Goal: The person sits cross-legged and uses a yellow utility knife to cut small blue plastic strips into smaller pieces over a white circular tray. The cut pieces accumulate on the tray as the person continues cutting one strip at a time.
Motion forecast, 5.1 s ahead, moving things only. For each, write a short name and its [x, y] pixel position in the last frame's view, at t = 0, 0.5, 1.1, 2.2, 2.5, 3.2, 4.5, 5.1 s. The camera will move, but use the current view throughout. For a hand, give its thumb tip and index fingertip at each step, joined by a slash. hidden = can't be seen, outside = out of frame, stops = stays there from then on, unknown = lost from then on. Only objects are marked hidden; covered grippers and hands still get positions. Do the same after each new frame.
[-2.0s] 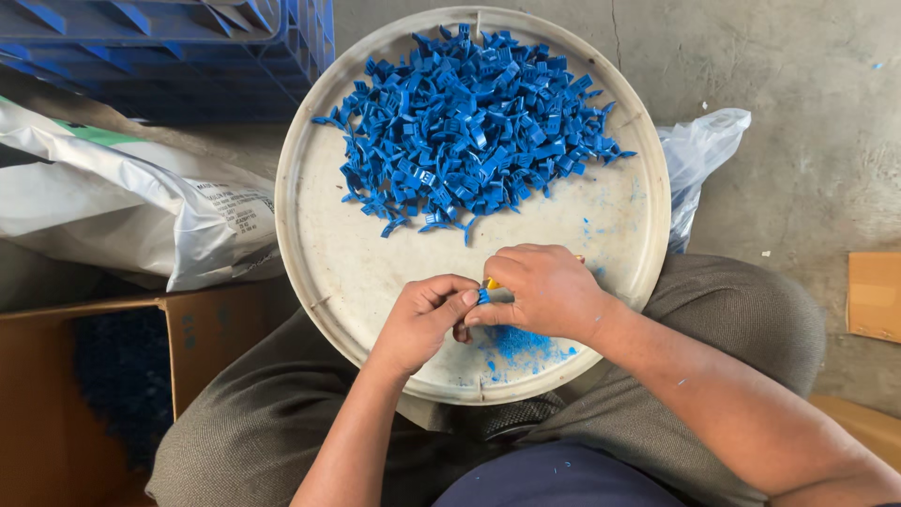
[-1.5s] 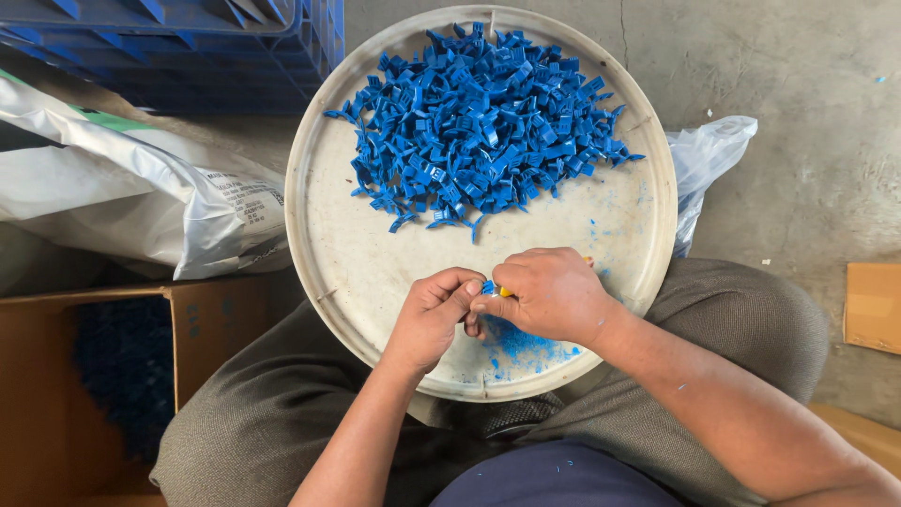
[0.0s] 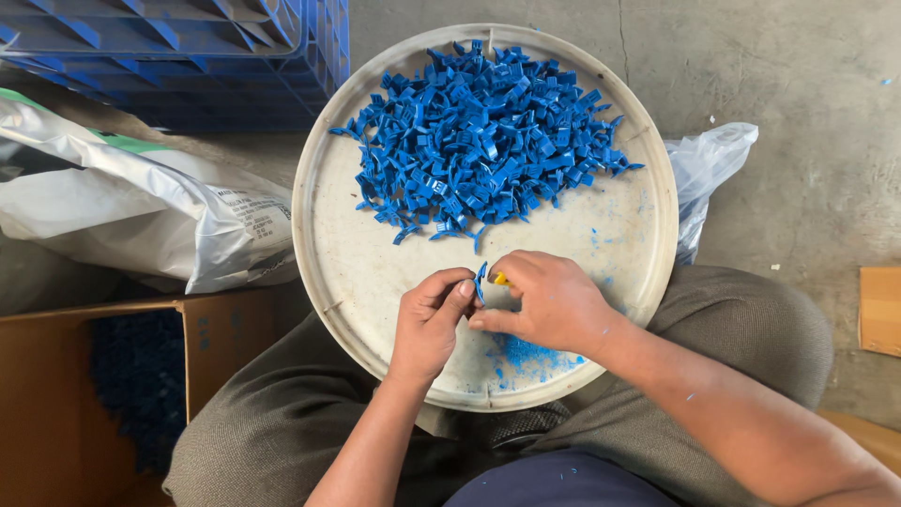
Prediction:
yellow utility knife: [504, 279] [503, 292] [543, 270] [509, 277] [547, 250] [507, 269] [501, 295] [506, 287]
small blue plastic piece: [480, 282] [484, 283] [479, 276] [464, 272] [423, 280] hidden hidden hidden
small blue plastic piece: [476, 237] [476, 237] [476, 237] [476, 237] [476, 237] [472, 272] [486, 303] [479, 288]
left hand: [469, 285]/[477, 280] [475, 289]/[481, 283] [474, 286]/[473, 277] [450, 276]/[462, 268] [407, 269]/[413, 253] [473, 281]/[479, 267] [474, 298]/[485, 307] [467, 289]/[478, 288]
right hand: [477, 323]/[502, 280] [472, 320]/[508, 296] [479, 310]/[505, 277] [483, 310]/[503, 281] [506, 254]/[492, 227] [481, 282]/[483, 283] [473, 326]/[512, 299] [480, 302]/[493, 288]

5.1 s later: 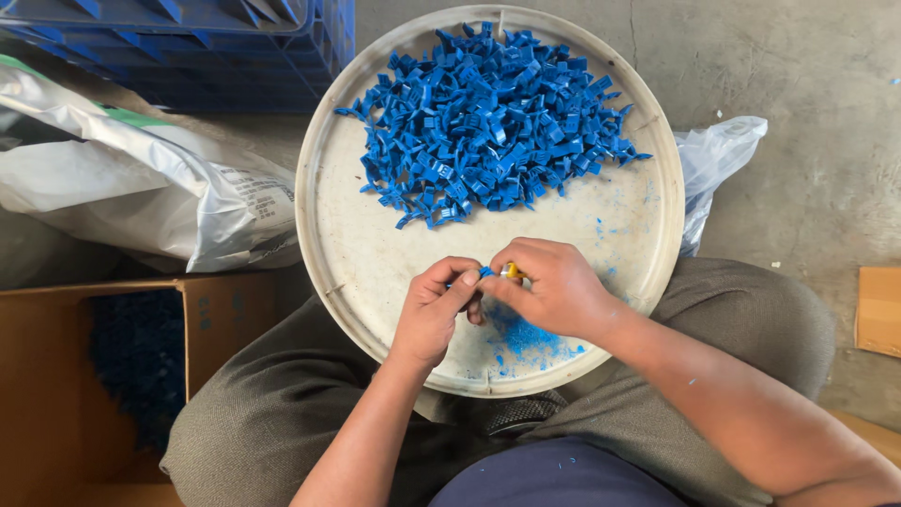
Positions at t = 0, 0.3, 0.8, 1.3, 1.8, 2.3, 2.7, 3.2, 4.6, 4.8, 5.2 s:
yellow utility knife: [514, 272] [527, 254] [505, 268] [534, 276] [546, 257] [547, 258] [551, 257] [555, 252] [509, 276] [509, 276] [513, 287]
small blue plastic piece: [486, 273] [486, 275] [486, 267] [489, 270] [481, 261] [483, 262] [483, 264] [480, 264] [499, 287] stops
left hand: [474, 274]/[484, 273] [472, 274]/[485, 266] [477, 273]/[481, 264] [479, 274]/[483, 265] [476, 269]/[476, 260] [478, 270]/[478, 263] [478, 270]/[478, 266] [475, 269]/[477, 261] [489, 289]/[503, 289] stops
right hand: [487, 286]/[501, 273] [495, 263]/[496, 259] [478, 306]/[507, 268] [477, 304]/[511, 285] [485, 298]/[503, 260] [487, 299]/[509, 269] [488, 299]/[513, 274] [485, 296]/[524, 280] [485, 315]/[515, 280] [484, 311]/[517, 282] [486, 317]/[517, 290]

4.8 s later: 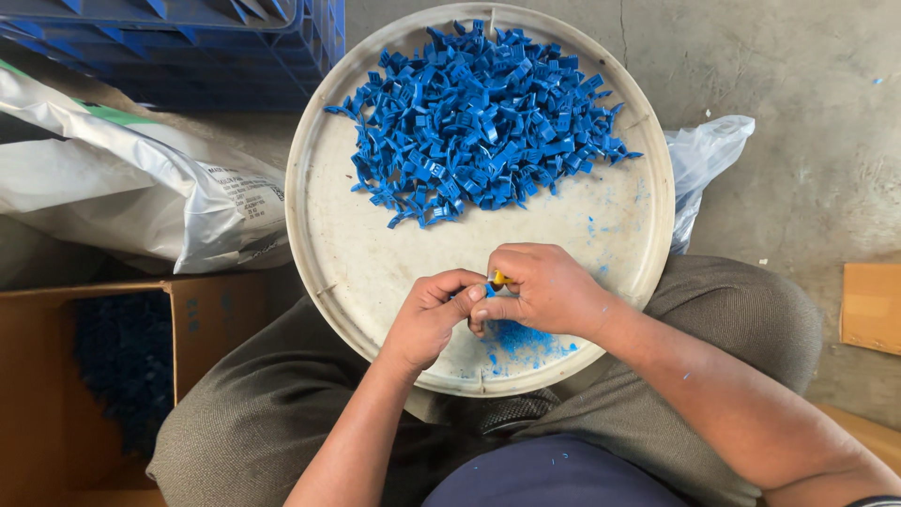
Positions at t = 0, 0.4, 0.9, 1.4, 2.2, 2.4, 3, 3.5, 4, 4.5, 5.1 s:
yellow utility knife: [500, 277] [504, 288] [527, 271] [517, 255] [549, 306] [547, 309] [513, 334] [517, 347] stops
small blue plastic piece: [490, 290] [492, 292] [384, 302] [349, 343] hidden hidden hidden hidden hidden hidden hidden
small blue plastic piece: hidden hidden hidden hidden [511, 313] [504, 334] [501, 348] stops
left hand: [480, 290]/[494, 293] [479, 292]/[493, 296] [411, 282]/[400, 296] [376, 318]/[375, 308] [494, 305]/[509, 300] [491, 322]/[508, 318] [489, 346]/[501, 354] [492, 344]/[502, 350] [494, 348]/[506, 350] [494, 348]/[505, 355] [494, 349]/[504, 359]
right hand: [475, 312]/[508, 283] [477, 318]/[508, 291] [478, 292]/[472, 264] [479, 260]/[472, 244] [521, 324]/[517, 303] [524, 348]/[522, 303] [489, 375]/[518, 338] [489, 376]/[522, 347] stops

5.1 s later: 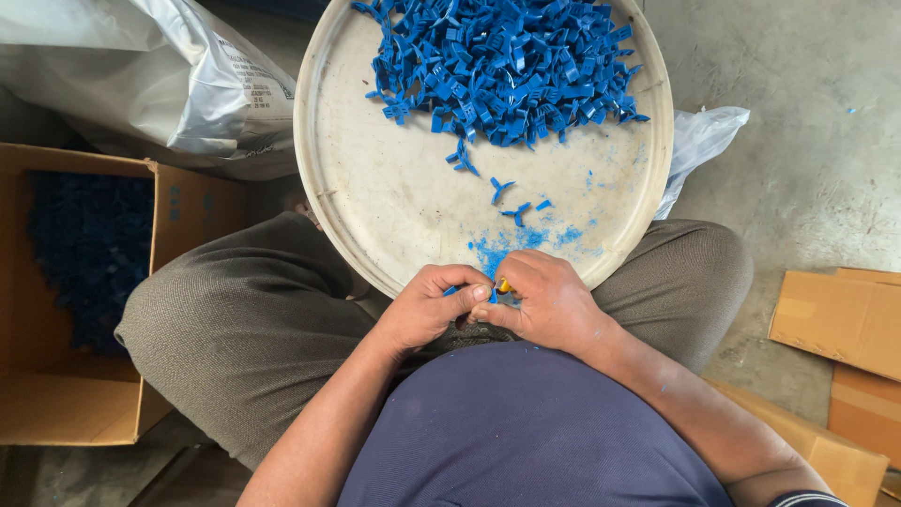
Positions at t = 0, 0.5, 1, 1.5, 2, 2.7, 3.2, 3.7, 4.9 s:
yellow utility knife: [505, 286] [504, 285] [508, 291] [514, 276] [505, 276] [505, 278] [507, 291] [522, 258] [509, 271]
small blue plastic piece: [493, 296] [493, 295] [491, 287] [473, 265] [489, 286] [490, 288] [489, 287] [480, 268] [477, 259]
left hand: [484, 290]/[490, 303] [483, 289]/[488, 302] [480, 283]/[489, 290] [472, 271]/[477, 262] [478, 284]/[485, 284] [479, 284]/[489, 288] [477, 282]/[487, 288] [470, 268]/[480, 263] [473, 266]/[473, 259]
right hand: [475, 317]/[510, 290] [474, 317]/[512, 290] [474, 307]/[508, 291] [486, 287]/[490, 291] [476, 304]/[505, 276] [473, 308]/[511, 285] [475, 306]/[511, 290] [494, 266]/[496, 247] [477, 296]/[500, 262]

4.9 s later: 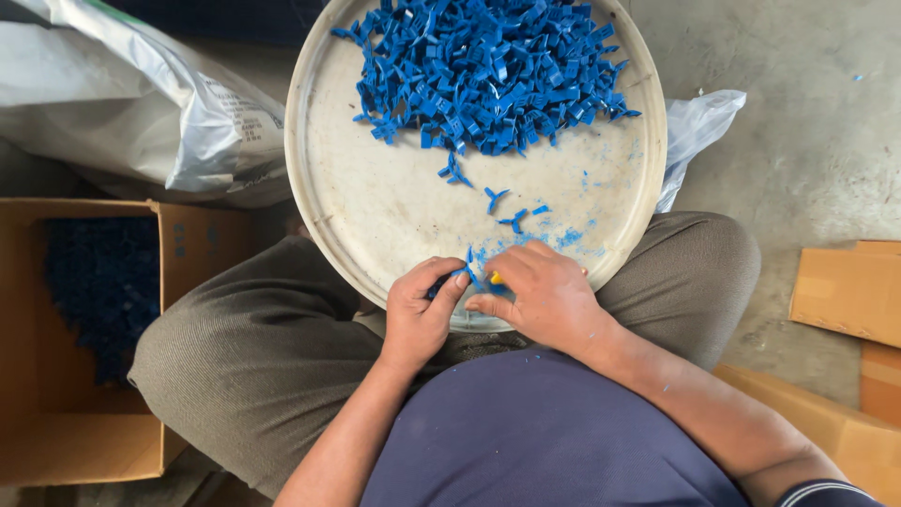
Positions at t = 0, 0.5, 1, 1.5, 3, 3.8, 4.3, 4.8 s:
yellow utility knife: [501, 279] [538, 267] [541, 267] [542, 264] [515, 294] [535, 278] [517, 268] [500, 273]
small blue plastic piece: [469, 269] [475, 271] [476, 277] [476, 275] [472, 294] [482, 274] [474, 280] [483, 288]
left hand: [465, 277]/[465, 270] [470, 278]/[471, 271] [470, 282]/[470, 274] [470, 283]/[470, 272] [465, 286]/[479, 287] [469, 288]/[474, 271] [478, 300]/[473, 291] [473, 309]/[473, 297]
right hand: [470, 306]/[491, 270] [476, 302]/[492, 271] [481, 302]/[504, 285] [477, 308]/[504, 278] [484, 294]/[484, 282] [501, 266]/[487, 261] [481, 299]/[483, 253] [471, 326]/[497, 274]

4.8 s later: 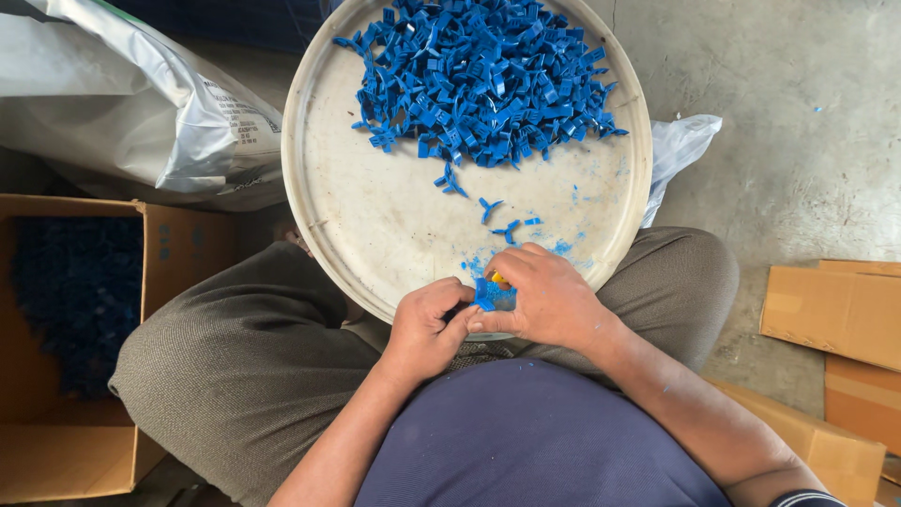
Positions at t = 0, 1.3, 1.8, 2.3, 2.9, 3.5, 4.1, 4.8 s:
right hand: [471, 331]/[497, 280] [469, 332]/[502, 285] [471, 333]/[505, 285] [468, 330]/[501, 280] [469, 322]/[495, 287] [489, 282]/[480, 279] [466, 326]/[486, 272] [469, 325]/[497, 292]

